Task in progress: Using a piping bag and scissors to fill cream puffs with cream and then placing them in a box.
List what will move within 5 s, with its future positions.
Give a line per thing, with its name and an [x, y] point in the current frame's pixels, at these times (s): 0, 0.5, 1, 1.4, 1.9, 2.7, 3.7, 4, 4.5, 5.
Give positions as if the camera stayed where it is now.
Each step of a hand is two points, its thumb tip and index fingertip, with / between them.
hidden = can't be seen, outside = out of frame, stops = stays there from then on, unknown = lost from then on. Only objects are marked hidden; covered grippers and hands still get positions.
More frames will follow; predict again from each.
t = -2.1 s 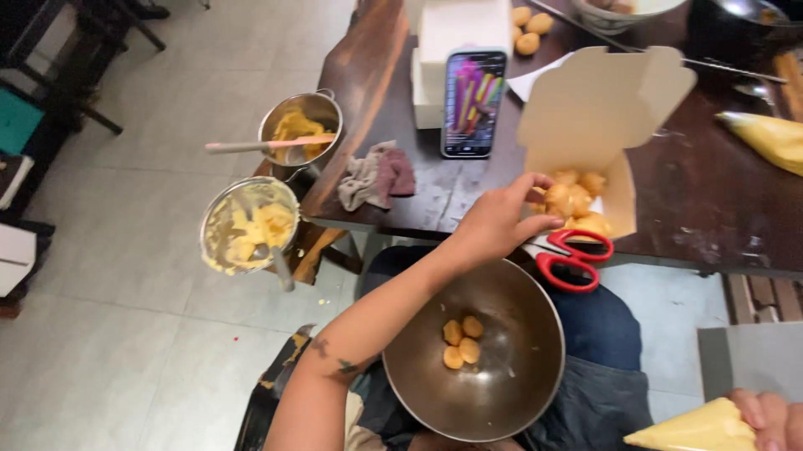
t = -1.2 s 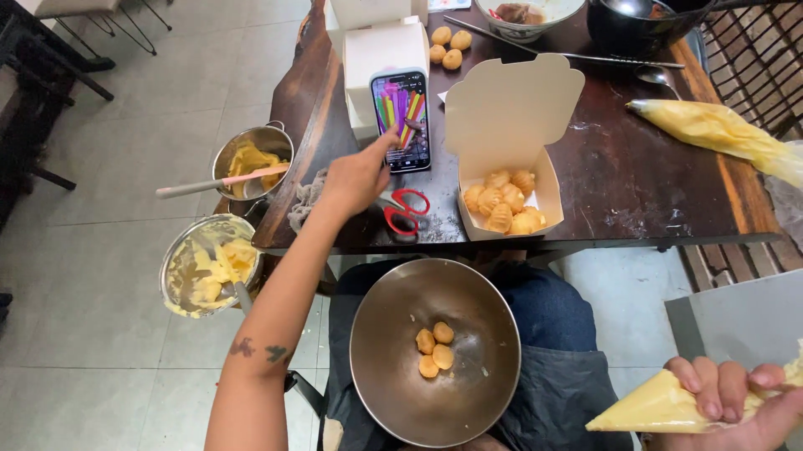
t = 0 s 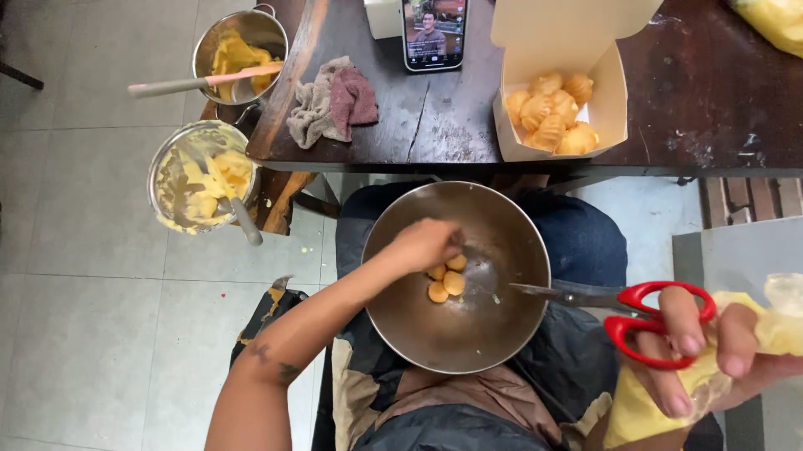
red-handled scissors: [621, 308] [591, 317] [599, 311] [595, 305] [575, 302] [574, 285] [499, 285] [433, 236] [470, 373] [491, 384]
piping bag of yellow cream: [690, 370] [672, 367] [693, 367] [694, 356] [672, 339] [662, 323] [552, 310] [578, 304] [658, 285] [637, 296]
golden cream puff: [457, 261] [462, 261] [470, 261] [473, 271] [476, 279] [468, 277] [489, 251] [419, 216] [483, 304] [507, 323]
left hand: [455, 251]/[457, 240] [456, 263]/[455, 260] [471, 270]/[481, 247] [474, 299]/[486, 249] [482, 308]/[488, 263] [475, 305]/[476, 263] [494, 257]/[495, 226] [427, 222]/[418, 193] [488, 338]/[483, 289] [510, 356]/[509, 306]
right hand: [797, 354]/[737, 370] [785, 356]/[704, 380] outside/[731, 380] outside/[734, 380] [767, 343]/[680, 362] [765, 291]/[688, 324] [596, 285]/[539, 307] [633, 256]/[566, 247] [793, 252]/[740, 249] [772, 299]/[680, 297]

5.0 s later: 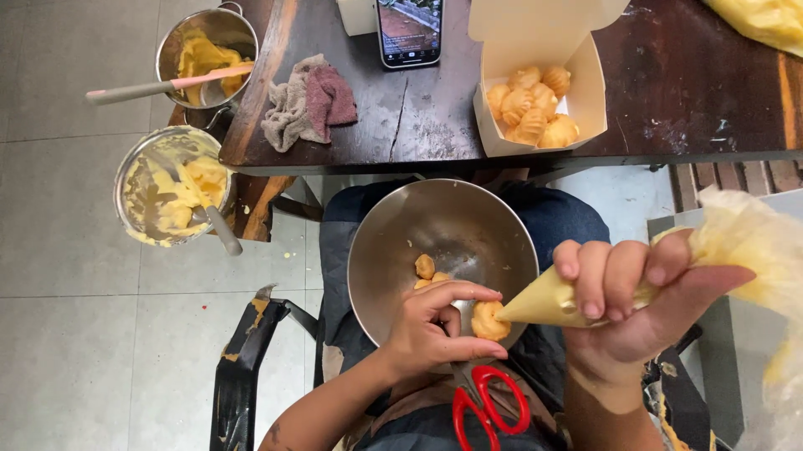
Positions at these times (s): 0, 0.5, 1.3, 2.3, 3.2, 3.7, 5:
red-handled scissors: [478, 383] [482, 388] [480, 384] [533, 223] [564, 293] [617, 327] [589, 320]
piping bag of yellow cream: [615, 288] [607, 301] [620, 287] [678, 295] [641, 314] [653, 359] [653, 337]
golden cream puff: [491, 321] [498, 325] [494, 312] [515, 140] [503, 64] stops
golden cream puff: [425, 266] [425, 266] [425, 266] [425, 266] [425, 266] hidden [446, 281]
left hand: [495, 354]/[492, 304] [501, 358]/[501, 307] [499, 345]/[496, 293] [532, 167]/[507, 110] [548, 229]/[552, 183] [420, 271]/[428, 262] [449, 309]/[458, 265]
right hand: [740, 285]/[655, 287] [748, 304]/[654, 312] [775, 305]/[672, 309] outside/[755, 286] [739, 300]/[650, 324] [747, 348]/[737, 349] [759, 315]/[705, 339]

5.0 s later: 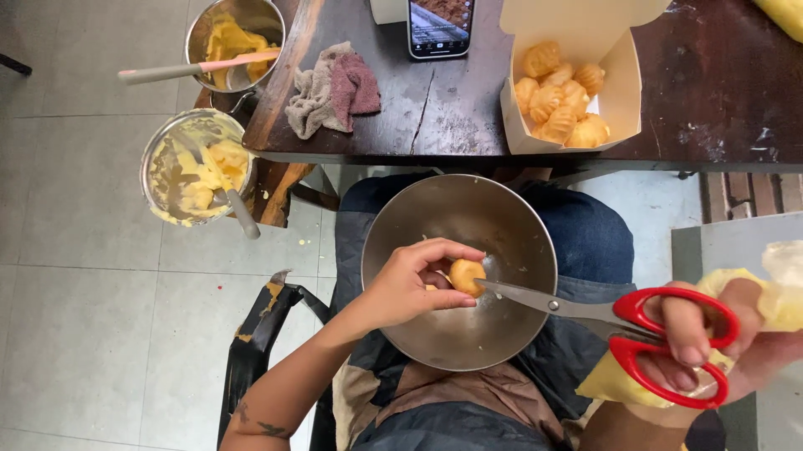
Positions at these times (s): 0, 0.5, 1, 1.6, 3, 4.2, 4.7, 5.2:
red-handled scissors: [615, 323] [592, 323] [586, 305] [586, 273] [500, 378] [506, 384] [503, 376] [563, 149]
piping bag of yellow cream: [684, 345] [671, 330] [664, 322] [655, 317] [634, 286] [610, 287] [666, 290] [704, 313]
golden cream puff: [467, 277] [475, 289] [472, 276] [444, 247] [493, 301] [502, 307] [496, 298] [538, 85]
left hand: [468, 305]/[478, 261] [480, 326]/[490, 256] [479, 305]/[475, 258] [462, 271]/[432, 213] [500, 336]/[499, 279] [508, 341]/[509, 283] [502, 332]/[501, 275] [550, 114]/[537, 55]
right hand: outside/[741, 350] [794, 317]/[701, 339] [778, 299]/[690, 322] [770, 290]/[690, 306] [775, 278]/[692, 283] [728, 295]/[643, 319] outside/[737, 303] outside/[783, 323]

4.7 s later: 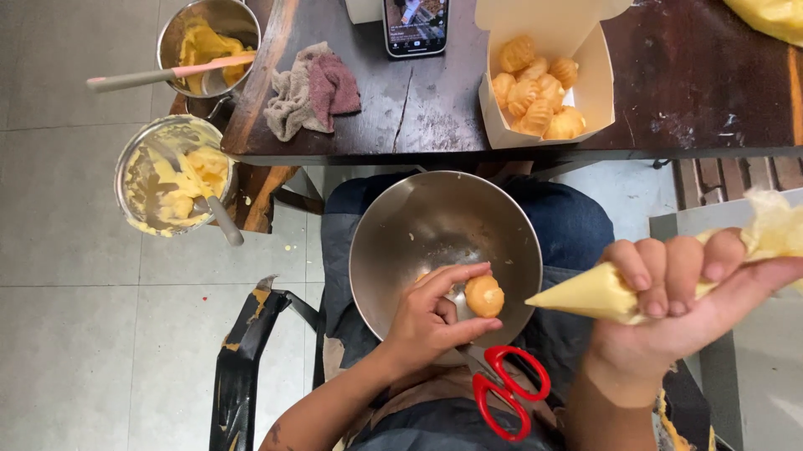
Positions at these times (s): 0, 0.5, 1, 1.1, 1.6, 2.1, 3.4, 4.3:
red-handled scissors: [493, 372] [545, 147] [563, 247] [558, 271] [625, 300] [619, 302] [573, 295] [569, 273]
piping bag of yellow cream: [646, 282] [683, 304] [633, 297] [625, 302] [671, 345] [670, 339] [643, 315] [633, 313]
golden cream puff: [484, 296] [519, 84] [511, 96] stops
golden cream puff: [441, 281] [441, 281] [441, 281] [441, 281] [441, 281] [461, 258] [466, 280] [435, 244]
left hand: [491, 329]/[488, 273] [532, 113]/[517, 55] [546, 191]/[538, 125] [539, 216]/[539, 156] [436, 280]/[455, 272] [464, 273]/[473, 252] [462, 271]/[486, 269] [451, 268]/[423, 226]
right hand: outside/[713, 292] outside/[756, 310] [728, 276]/[622, 217] [720, 295]/[573, 273] [750, 321]/[708, 301] [749, 322]/[697, 303] [736, 290]/[651, 269] [726, 290]/[645, 293]

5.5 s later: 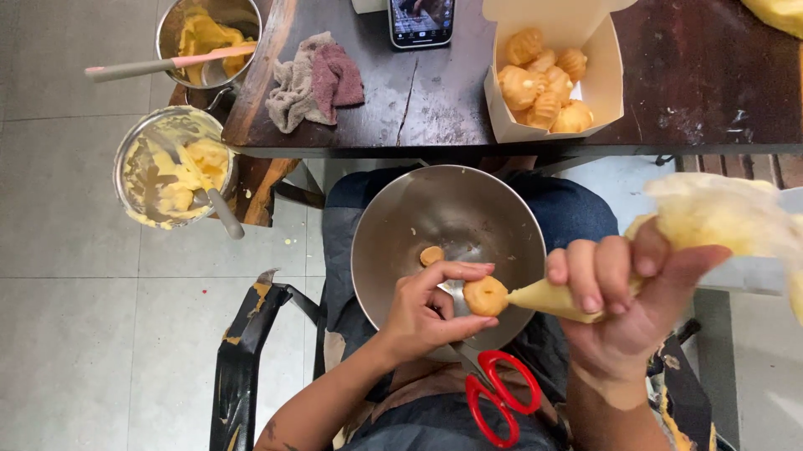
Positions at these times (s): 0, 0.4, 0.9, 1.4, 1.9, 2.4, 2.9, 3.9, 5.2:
red-handled scissors: [486, 378] [492, 388] [495, 387] [495, 386] [489, 383] [583, 233] [582, 218] [540, 271] [648, 297]
piping bag of yellow cream: [615, 276] [596, 271] [592, 285] [592, 290] [646, 287] [711, 312] [724, 314] [614, 284] [693, 341]
golden cream puff: [486, 296] [494, 305] [498, 305] [497, 304] [493, 298] [569, 137] [596, 86] stops
golden cream puff: [432, 256] [432, 256] [432, 256] [432, 256] [432, 256] [432, 256] [432, 256] [432, 256] [448, 253]
left hand: [486, 325]/[479, 281] [494, 336]/[491, 289] [497, 336]/[492, 291] [502, 328]/[493, 286] [495, 328]/[484, 285] [570, 172]/[557, 111] [552, 158]/[546, 99] [522, 252]/[529, 227] [447, 269]/[458, 222]
right hand: [725, 263]/[647, 280] [672, 258]/[607, 296] [592, 276]/[592, 334] [606, 308]/[578, 337] [800, 293]/[695, 303] outside/[765, 328] outside/[779, 331] [567, 282]/[600, 263] [748, 332]/[788, 302]

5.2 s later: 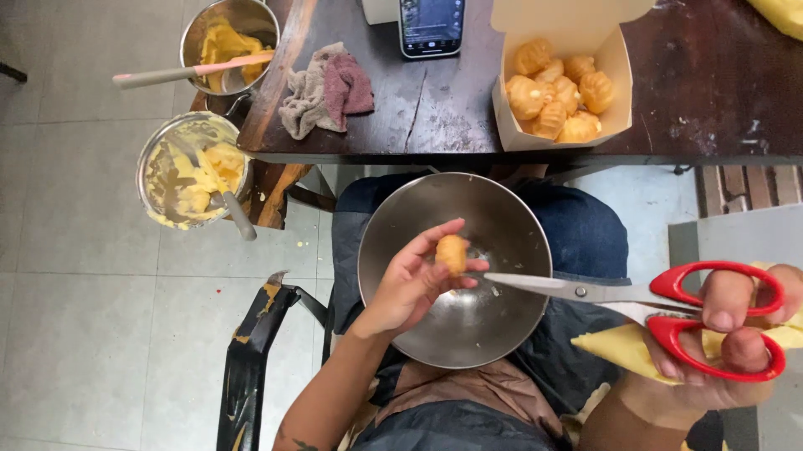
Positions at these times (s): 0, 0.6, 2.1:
red-handled scissors: [646, 301] [618, 297] [590, 276]
piping bag of yellow cream: [690, 345] [681, 336] [650, 308]
golden cream puff: [452, 254] [468, 269] [455, 274]
left hand: [448, 269]/[461, 224] [454, 276]/[474, 245] [465, 307]/[435, 265]
right hand: [745, 337]/[785, 307] [701, 335]/[749, 314] [667, 282]/[693, 277]

